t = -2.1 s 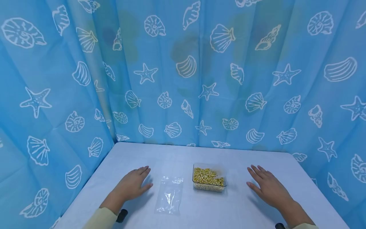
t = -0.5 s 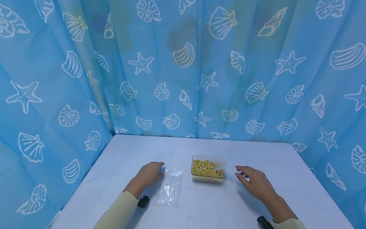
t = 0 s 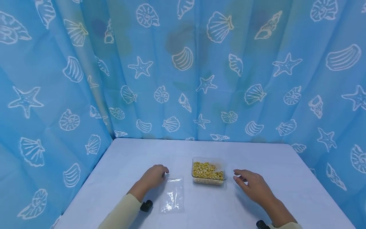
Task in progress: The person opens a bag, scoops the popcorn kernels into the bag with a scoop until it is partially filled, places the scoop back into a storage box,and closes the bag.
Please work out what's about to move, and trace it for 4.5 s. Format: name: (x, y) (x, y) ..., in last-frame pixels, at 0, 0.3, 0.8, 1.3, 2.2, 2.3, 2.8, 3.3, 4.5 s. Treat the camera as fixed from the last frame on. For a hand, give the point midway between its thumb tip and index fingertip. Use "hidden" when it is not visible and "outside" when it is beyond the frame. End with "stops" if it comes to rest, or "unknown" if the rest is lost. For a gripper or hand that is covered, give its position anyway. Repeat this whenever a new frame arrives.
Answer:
clear plastic zip bag: (173, 194) (174, 195) (182, 197) (190, 199) (188, 194) (188, 194) (193, 190) (200, 190) (201, 182)
left hand: (170, 172) (171, 173) (180, 172) (189, 174) (195, 170) (193, 169) (192, 173) (205, 181) unknown
right hand: (233, 171) (223, 172) (213, 173) (206, 176) (205, 184) (205, 184) (205, 179) (203, 180) (203, 175)

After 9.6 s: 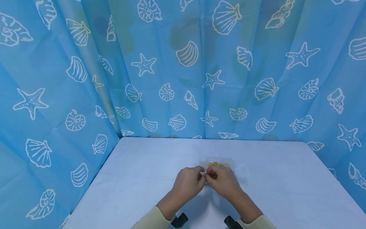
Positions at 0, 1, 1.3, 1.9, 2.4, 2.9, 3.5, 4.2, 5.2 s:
left hand: (207, 171) (206, 170) (206, 169) (206, 169) (205, 168) (205, 168) (203, 168) (199, 167) (213, 174)
right hand: (207, 173) (207, 172) (208, 171) (208, 171) (209, 170) (209, 171) (212, 170) stops

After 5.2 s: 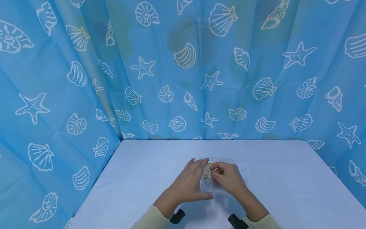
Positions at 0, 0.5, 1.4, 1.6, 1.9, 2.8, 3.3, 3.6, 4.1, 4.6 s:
clear plastic zip bag: (206, 180) (205, 178) (205, 177) (205, 176) (202, 175) (201, 178) (200, 178) (197, 176) (190, 171) (190, 171)
left hand: (213, 174) (209, 173) (212, 170) (209, 170) (206, 169) (208, 174) (209, 174) (205, 171) (195, 163) (196, 163)
right hand: (212, 168) (209, 170) (210, 169) (209, 170) (210, 170) (209, 170) (209, 169) (212, 165) (236, 151) (239, 153)

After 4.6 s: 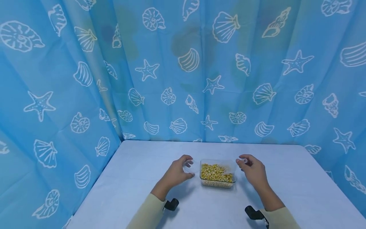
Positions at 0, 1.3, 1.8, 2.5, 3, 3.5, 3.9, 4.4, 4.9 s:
translucent plastic scoop: (227, 167) (228, 167) (225, 166) (223, 169) (221, 166) (220, 164) (217, 161) (215, 161) (214, 161)
right hand: (239, 155) (241, 146) (239, 150) (240, 155) (241, 157) (242, 154) (240, 150) (235, 150) (232, 148)

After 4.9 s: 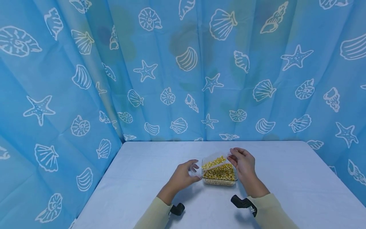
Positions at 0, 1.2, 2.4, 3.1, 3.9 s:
translucent plastic scoop: (215, 160) (214, 161) (215, 159) (217, 157) (227, 162)
right hand: (233, 147) (231, 145) (231, 143) (235, 141) (245, 145)

